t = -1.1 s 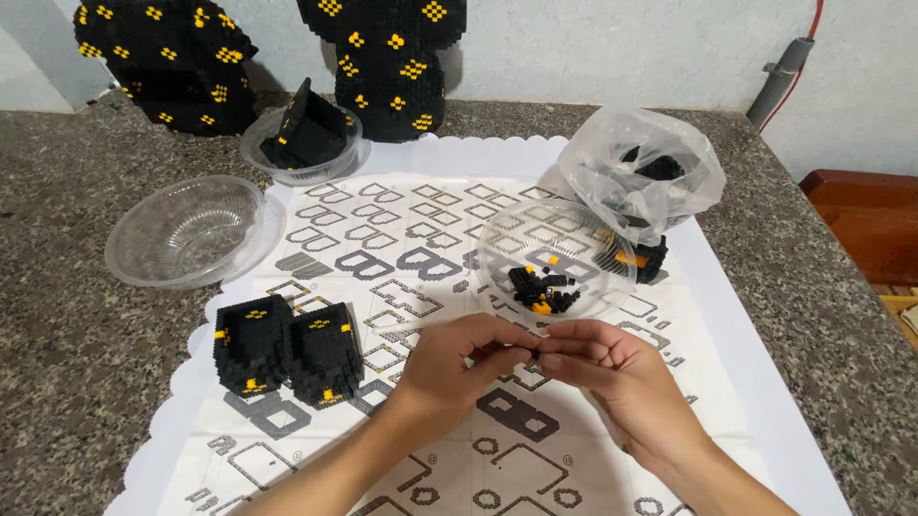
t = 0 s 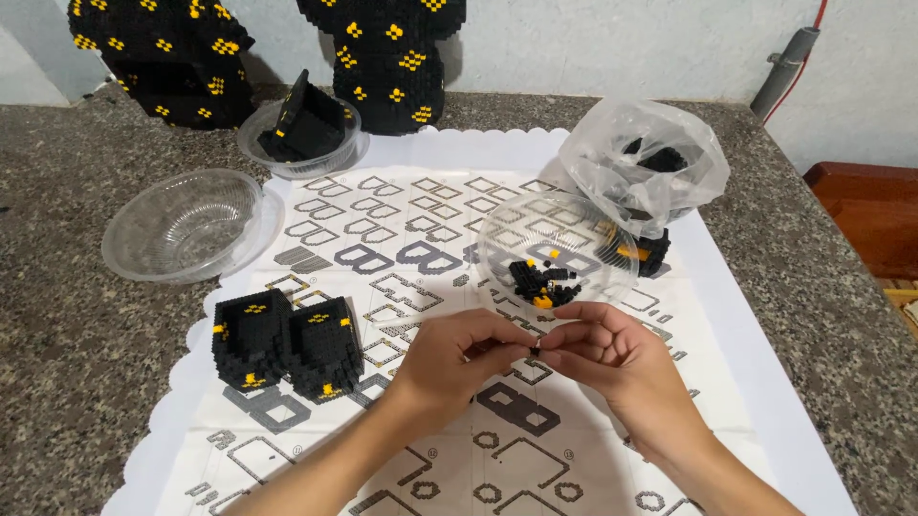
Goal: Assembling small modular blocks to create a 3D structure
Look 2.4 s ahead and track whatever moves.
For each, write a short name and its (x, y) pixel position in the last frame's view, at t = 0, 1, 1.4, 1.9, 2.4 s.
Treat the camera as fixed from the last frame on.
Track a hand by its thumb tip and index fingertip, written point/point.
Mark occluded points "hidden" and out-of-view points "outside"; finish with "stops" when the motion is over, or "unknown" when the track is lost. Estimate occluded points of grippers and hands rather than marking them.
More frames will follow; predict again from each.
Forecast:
small black block piece: (535, 348) (533, 353) (532, 359) (536, 364) (534, 377)
left hand: (524, 351)/(533, 344) (520, 354)/(530, 342) (521, 359)/(532, 352) (526, 364)/(534, 359) (524, 381)/(531, 375)
right hand: (549, 358)/(550, 317) (549, 362)/(551, 314) (546, 365)/(547, 315) (540, 377)/(548, 352) (547, 379)/(542, 370)

